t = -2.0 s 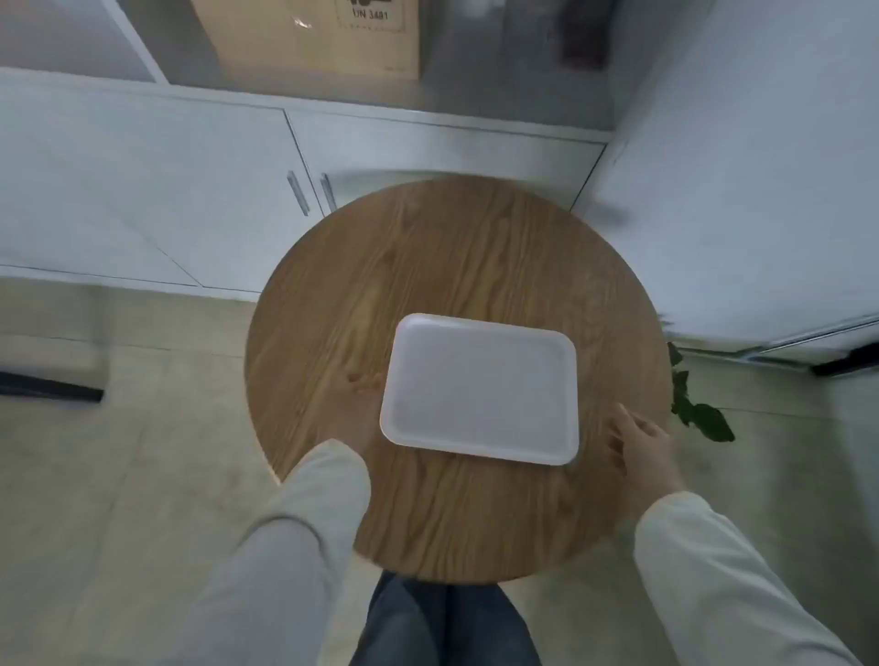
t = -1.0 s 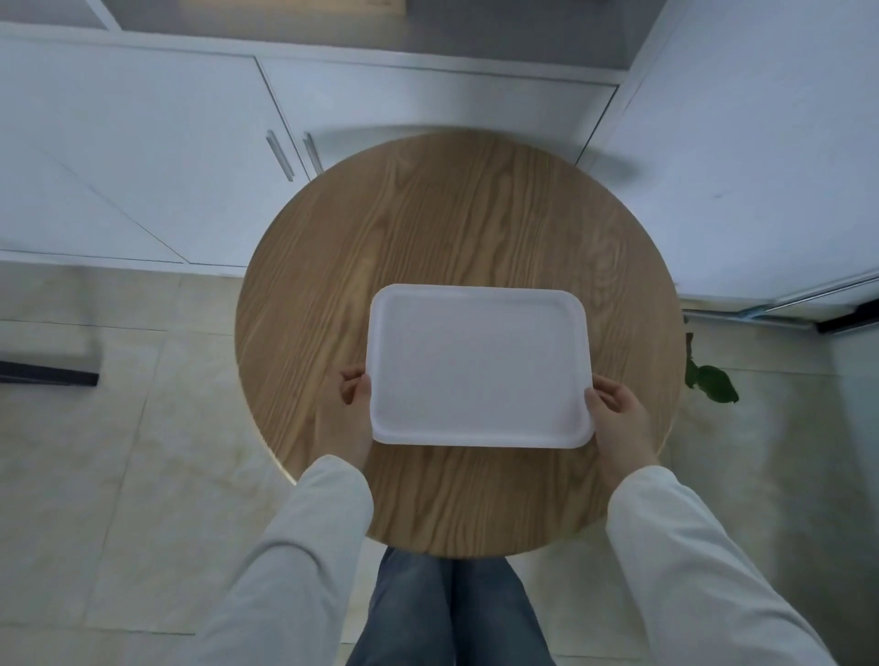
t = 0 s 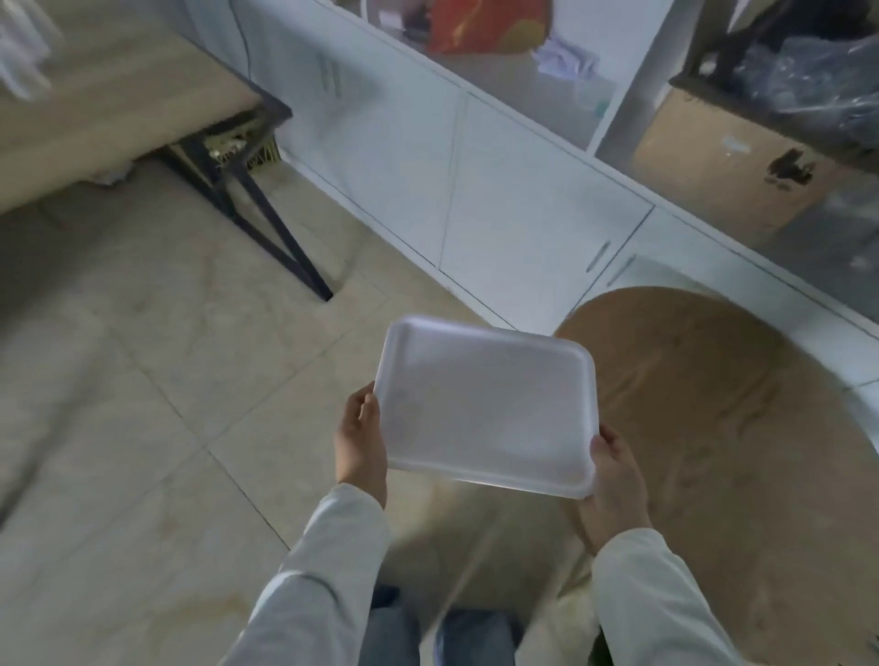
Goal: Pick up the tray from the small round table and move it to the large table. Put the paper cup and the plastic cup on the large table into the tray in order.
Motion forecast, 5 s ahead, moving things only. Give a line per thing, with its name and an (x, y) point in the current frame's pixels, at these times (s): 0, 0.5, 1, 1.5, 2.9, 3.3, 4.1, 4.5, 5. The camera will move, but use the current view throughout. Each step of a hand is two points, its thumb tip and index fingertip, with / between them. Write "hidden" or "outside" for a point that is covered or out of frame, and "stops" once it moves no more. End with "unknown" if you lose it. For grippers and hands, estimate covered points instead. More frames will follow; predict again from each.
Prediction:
white rectangular tray: (488, 405) (243, 330) (78, 231) outside outside outside outside outside outside
left hand: (370, 395)/(388, 384) (119, 369)/(141, 353) outside outside outside outside outside outside outside
right hand: (587, 436)/(577, 416) (345, 328)/(343, 306) (179, 204)/(167, 211) (17, 145)/outside outside outside outside outside outside

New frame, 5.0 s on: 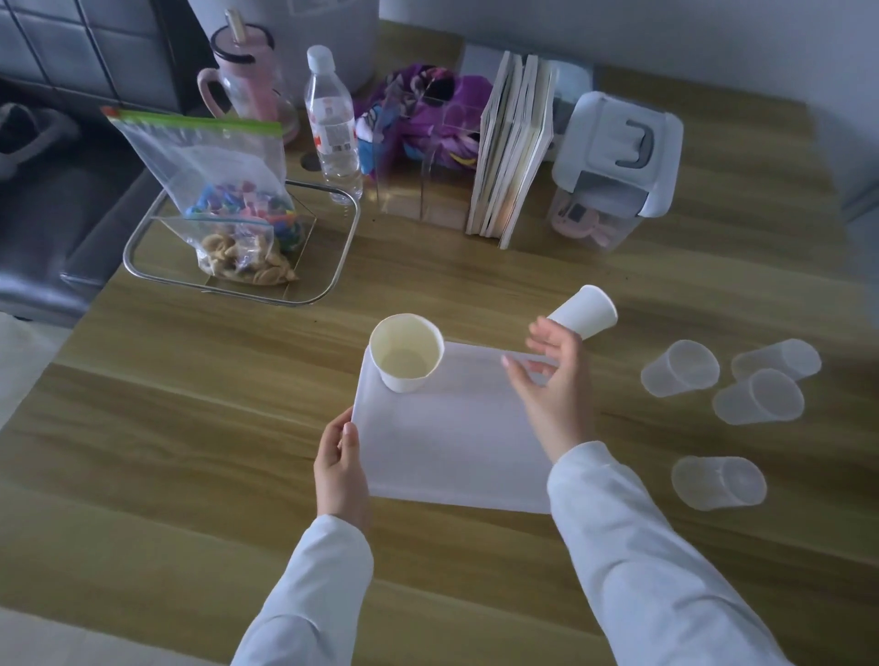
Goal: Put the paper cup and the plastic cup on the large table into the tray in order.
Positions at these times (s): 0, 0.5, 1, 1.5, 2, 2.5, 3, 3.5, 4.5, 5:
white rectangular tray: (464, 428) (444, 395) (457, 386) (484, 403) (486, 421) (484, 429) (534, 428) (544, 408) (569, 436) (552, 454)
white paper cup: (407, 353) (383, 333) (401, 325) (429, 329) (427, 357) (431, 366) (480, 363) (484, 358) (503, 375) (489, 389)
white paper cup: (584, 313) (584, 313) (581, 308) (517, 258) (444, 306) (437, 336) (484, 335) (482, 332) (505, 347) (493, 358)
clear plastic cup: (680, 369) (680, 369) (680, 369) (680, 369) (680, 369) (680, 369) (680, 369) (678, 368) (611, 369) (564, 381)
left hand: (352, 423)/(366, 405) (342, 398)/(359, 382) (359, 386)/(373, 371) (376, 394)/(389, 377) (375, 409)/(392, 392) (370, 413)/(388, 397) (423, 407)/(439, 394) (444, 407)/(460, 391) (455, 425)/(472, 410) (431, 439)/(450, 423)
right hand: (504, 356)/(536, 320) (584, 313)/(583, 342) (578, 297)/(581, 316) (498, 281)/(534, 252) (430, 345)/(474, 294) (446, 393)/(500, 312) (647, 380)/(701, 343) (663, 380)/(703, 330) (596, 406)/(618, 328) (545, 413)/(583, 331)

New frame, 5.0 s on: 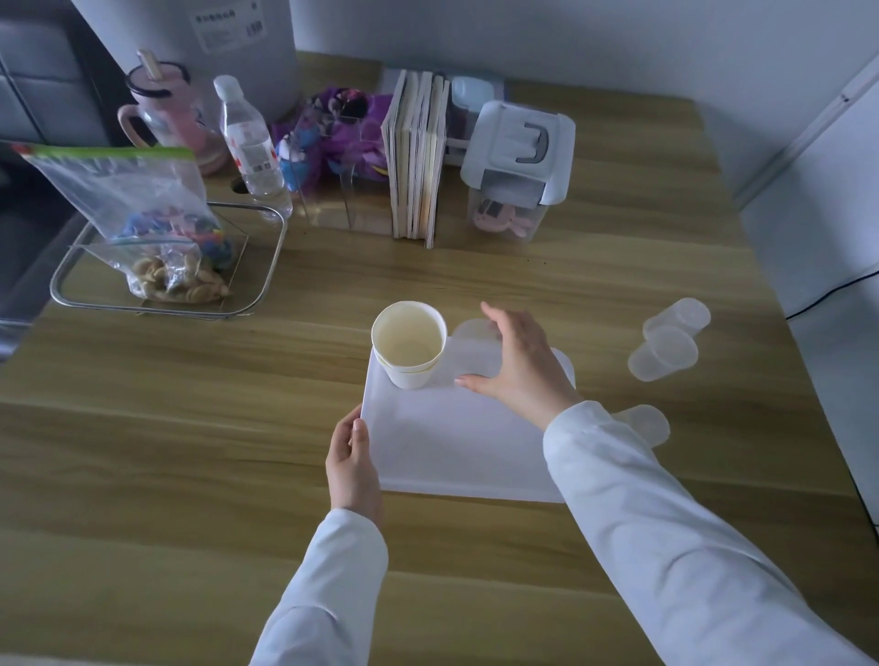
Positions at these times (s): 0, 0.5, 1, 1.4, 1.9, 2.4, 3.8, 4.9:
white rectangular tray: (471, 419) (488, 415) (502, 383) (510, 376) (513, 382) (505, 398) stops
white paper cup: (409, 368) (428, 360) (440, 337) (449, 333) (453, 338) (443, 348) stops
white paper cup: (409, 339) (428, 334) (436, 313) (445, 310) (450, 313) (442, 320) stops
clear plastic cup: (475, 352) (499, 352) (501, 326) (505, 322) (513, 325) (506, 344) stops
clear plastic cup: (663, 353) (663, 353) (663, 353) (663, 353) (655, 287) (535, 304) (508, 338) (504, 333)
clear plastic cup: (641, 427) (641, 427) (641, 427) (641, 427) (641, 427) (641, 427) (641, 427) (663, 367)
left hand: (359, 420)/(374, 403) (381, 407)/(395, 392) (406, 382)/(419, 369) (421, 378)/(433, 364) (417, 383)/(427, 370) (398, 398)/(410, 382) (396, 401)/(408, 385) (404, 399)/(416, 386)
right hand: (454, 380)/(482, 303) (566, 353)/(609, 297) (660, 355)/(713, 333) (647, 355)/(686, 339) (648, 296)/(683, 257) (525, 327)/(548, 264) (578, 331)/(581, 324) (677, 377)/(661, 372)

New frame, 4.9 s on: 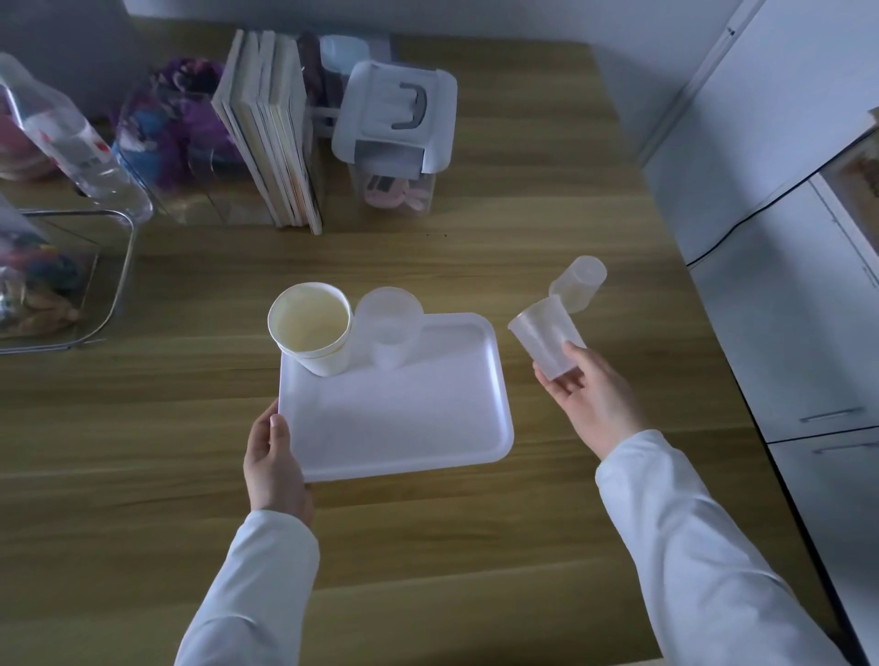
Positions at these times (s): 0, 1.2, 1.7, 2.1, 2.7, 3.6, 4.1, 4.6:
white rectangular tray: (394, 395) (392, 412) (427, 374) (448, 365) (462, 379) (456, 398) (455, 392) (464, 394)
white paper cup: (317, 353) (317, 362) (353, 335) (376, 332) (389, 338) (378, 354) (375, 349) (382, 352)
white paper cup: (310, 323) (310, 331) (344, 309) (366, 308) (381, 310) (370, 324) (366, 320) (373, 323)
clear plastic cup: (389, 341) (393, 351) (418, 321) (437, 317) (454, 324) (450, 339) (444, 334) (451, 335)
clear plastic cup: (389, 321) (394, 331) (415, 305) (431, 304) (449, 309) (448, 322) stops
clear plastic cup: (548, 336) (477, 341) (481, 315) (490, 314) (510, 322) (505, 346) (510, 335) (515, 334)
clear plastic cup: (578, 283) (578, 283) (578, 283) (572, 288) (606, 271) (542, 300) (520, 316) (527, 314)
left hand: (279, 412)/(290, 396) (271, 422)/(283, 405) (317, 389)/(326, 372) (352, 385)/(362, 368) (355, 393)/(366, 375) (339, 414)/(351, 395) (337, 410)/(346, 392) (349, 414)/(358, 395)
right hand: (562, 345)/(551, 341) (444, 382)/(483, 337) (578, 312)/(614, 273) (591, 293)/(570, 256) (623, 278)/(612, 278) (523, 338)/(557, 287) (529, 353)/(558, 304) (579, 379)/(565, 408)

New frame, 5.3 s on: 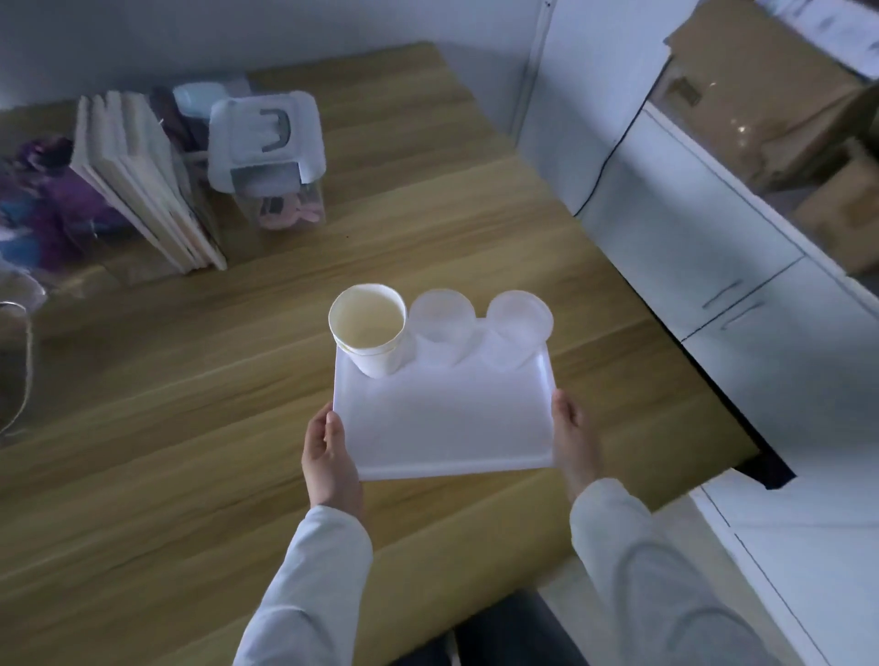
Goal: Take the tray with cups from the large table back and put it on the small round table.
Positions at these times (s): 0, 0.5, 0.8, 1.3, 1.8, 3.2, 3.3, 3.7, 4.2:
white rectangular tray: (444, 398) (608, 516) outside outside hidden hidden hidden outside outside
white paper cup: (374, 354) (547, 425) (757, 579) outside hidden outside outside outside outside
white paper cup: (368, 323) (558, 390) (787, 545) outside hidden outside outside outside outside
clear plastic cup: (442, 338) (628, 445) (865, 642) outside hidden hidden hidden outside outside
clear plastic cup: (442, 321) (639, 427) outside outside hidden hidden hidden outside outside
clear plastic cup: (512, 342) (720, 492) outside outside hidden hidden hidden hidden outside
clear plastic cup: (518, 324) (740, 478) outside outside hidden hidden hidden hidden hidden
left hand: (333, 411)/(346, 399) (485, 467)/(501, 477) (672, 611)/(688, 612) outside outside outside outside outside outside
right hand: (556, 390)/(538, 410) (755, 585)/(737, 613) outside outside unknown

